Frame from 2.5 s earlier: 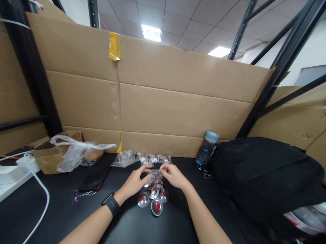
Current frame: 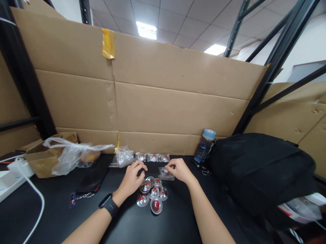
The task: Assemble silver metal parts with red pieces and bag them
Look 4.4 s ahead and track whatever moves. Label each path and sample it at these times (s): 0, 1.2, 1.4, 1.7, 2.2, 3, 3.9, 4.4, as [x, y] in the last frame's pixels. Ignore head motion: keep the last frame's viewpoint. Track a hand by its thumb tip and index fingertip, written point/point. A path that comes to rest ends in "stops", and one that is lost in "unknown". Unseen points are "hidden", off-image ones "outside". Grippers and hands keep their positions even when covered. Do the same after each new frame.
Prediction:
small clear plastic bag: [166, 174] [165, 173] [165, 172] [165, 172] [168, 172] [162, 161] [124, 154] [118, 156]
small clear plastic bag: [164, 158] [164, 158] [164, 158] [164, 158] [164, 158] hidden [166, 159] [169, 162]
left hand: [143, 172]/[147, 172] [157, 187]/[163, 183] [157, 187]/[162, 183] [157, 188]/[162, 182] [154, 181]/[159, 177] [149, 176]/[156, 170] [128, 160]/[127, 162] [138, 163]/[139, 158]
right hand: [166, 167]/[165, 170] [166, 163]/[165, 169] [166, 162]/[165, 167] [168, 161]/[167, 166] [170, 160]/[169, 165] [171, 154]/[169, 157] [167, 163]/[164, 159] [173, 158]/[171, 159]

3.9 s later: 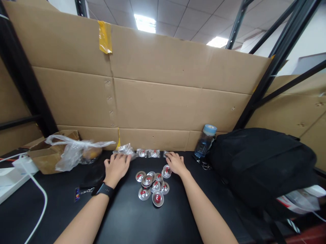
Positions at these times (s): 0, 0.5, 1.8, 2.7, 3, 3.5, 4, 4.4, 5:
small clear plastic bag: [167, 155] [170, 157] [160, 158] [131, 146] hidden hidden hidden hidden hidden
small clear plastic bag: [154, 154] [154, 154] hidden [154, 153] [156, 154] [154, 170] [156, 167] [159, 158] [133, 148]
left hand: [130, 156]/[128, 158] [140, 159]/[140, 154] [150, 171]/[157, 161] [133, 157]/[132, 148] [142, 161]/[143, 153] [149, 165]/[152, 161] [151, 169]/[152, 172] [144, 170]/[153, 159] [128, 156]/[135, 152]
right hand: [168, 159]/[165, 155] [174, 154]/[172, 155] [168, 151]/[169, 151] [157, 157]/[156, 154] [158, 158]/[156, 153] [154, 172]/[158, 169] [159, 162]/[159, 165] [167, 152]/[166, 156] [151, 162]/[148, 155]

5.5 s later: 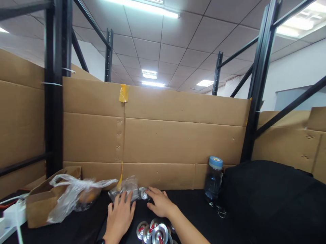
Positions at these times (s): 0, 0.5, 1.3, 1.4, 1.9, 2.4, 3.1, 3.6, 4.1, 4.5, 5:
small clear plastic bag: [144, 194] [149, 195] [161, 217] [161, 213] [163, 200] [133, 187] [132, 186] hidden hidden hidden hidden
silver metal disc: hidden hidden hidden hidden [174, 221] [174, 221] [173, 215] [158, 218] [161, 216] [180, 203] [173, 205]
left hand: [131, 203]/[131, 192] [129, 201]/[131, 189] [152, 230]/[160, 211] [152, 229]/[159, 209] [153, 220]/[162, 204] [133, 197]/[137, 191] [148, 212]/[152, 207] [155, 222]/[156, 217] [154, 216]/[153, 219] [141, 211]/[140, 215] [145, 219]/[146, 226]
right hand: [148, 208]/[145, 192] [154, 201]/[150, 197] [165, 210]/[162, 211] [166, 206]/[164, 205] [172, 190]/[173, 187] [171, 199]/[168, 196] [173, 227]/[171, 212] [160, 232]/[158, 213] [165, 227]/[160, 210] [180, 208]/[179, 196] [180, 215]/[175, 209]

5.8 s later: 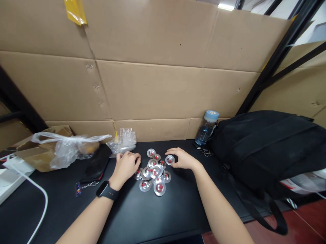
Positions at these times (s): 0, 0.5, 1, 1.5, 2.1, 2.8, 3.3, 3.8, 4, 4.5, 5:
silver metal disc: [170, 160] [174, 161] [154, 159] [154, 161] [176, 152] [178, 151] [178, 151] [178, 151] [178, 151] hidden hidden
silver metal disc: [157, 157] [157, 157] [157, 157] [157, 157] [157, 157] [158, 157] [156, 156] [151, 161] [153, 160] [177, 150] hidden
small red piece: hidden hidden hidden hidden hidden hidden [157, 159] [153, 161] [156, 161] [141, 157] [141, 158]
left hand: [140, 158]/[141, 160] [140, 157]/[143, 156] [154, 162]/[156, 159] [152, 162]/[153, 162] [140, 160]/[143, 158] [141, 160]/[145, 159] [153, 159]/[155, 159] [153, 159]/[153, 161] [153, 160]/[153, 161] [135, 158]/[138, 156] [138, 160]/[141, 159]
right hand: [173, 164]/[165, 154] [175, 164]/[169, 158] [156, 159]/[156, 153] [152, 172]/[152, 157] [173, 155]/[174, 151] [163, 161]/[159, 161] [159, 154]/[159, 156] [153, 169]/[151, 154] [150, 172]/[149, 156] [177, 152]/[175, 146] [165, 153]/[161, 147]

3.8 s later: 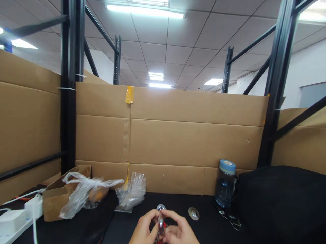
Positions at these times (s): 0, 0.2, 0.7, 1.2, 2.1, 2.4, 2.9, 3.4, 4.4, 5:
silver metal disc: [161, 224] [163, 225] [193, 212] hidden hidden [193, 213] [193, 213] hidden hidden hidden
silver metal disc: [161, 208] [161, 208] [161, 208] [161, 208] [178, 210] [161, 224] [163, 225] [192, 213] [191, 214] hidden
silver metal disc: [178, 231] [178, 231] [178, 231] [178, 231] [178, 231] [178, 231] [178, 231] [178, 231] [163, 226] [192, 214]
small red piece: [164, 225] [167, 226] [147, 216] [148, 218] hidden hidden hidden hidden hidden hidden
small red piece: hidden hidden [161, 213] [161, 213] [174, 208] [164, 223] [165, 223] [148, 218] hidden hidden
left hand: [164, 222]/[163, 226] [163, 225]/[163, 227] [141, 217]/[145, 214] [145, 220]/[148, 219] [149, 214]/[153, 212] [162, 222]/[164, 222] [162, 223]/[163, 227] [144, 218]/[144, 221] [160, 226]/[161, 226] [153, 222]/[159, 219]
right hand: [164, 240]/[161, 213] outside/[158, 217] [192, 215]/[190, 205] [178, 214]/[173, 204] [177, 210]/[173, 212] [165, 222]/[166, 213] [165, 223]/[167, 213] [196, 211]/[192, 209] [162, 236]/[164, 224] [192, 220]/[192, 214]

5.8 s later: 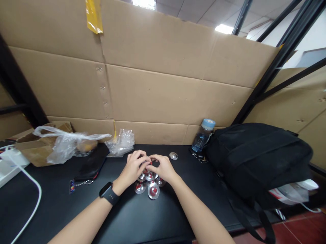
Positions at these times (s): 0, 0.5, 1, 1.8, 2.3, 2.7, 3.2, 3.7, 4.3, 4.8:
silver metal disc: [151, 161] [149, 157] [163, 148] [168, 153] [172, 155] hidden hidden hidden hidden hidden
silver metal disc: hidden hidden [147, 167] [147, 166] [147, 162] [156, 156] [173, 154] stops
silver metal disc: hidden hidden hidden hidden hidden hidden [148, 168] [145, 170] [150, 158] [148, 165]
small red piece: hidden [150, 157] [141, 156] hidden hidden hidden hidden hidden hidden hidden
small red piece: hidden hidden [147, 167] hidden hidden [143, 156] hidden hidden hidden hidden
left hand: [148, 161]/[150, 162] [147, 160]/[148, 157] [138, 159]/[140, 159] [146, 167]/[148, 168] [145, 161]/[147, 164] [139, 157]/[142, 156] [144, 171]/[149, 171] [147, 165]/[149, 167] [143, 156]/[146, 155] [142, 164]/[145, 163]
right hand: [146, 168]/[146, 160] [149, 163]/[150, 151] [161, 154]/[162, 147] [162, 159]/[161, 154] [148, 169]/[148, 155] [156, 157]/[156, 151] [173, 155]/[172, 153] [152, 167]/[152, 159] [149, 167]/[150, 153] [154, 169]/[151, 156]

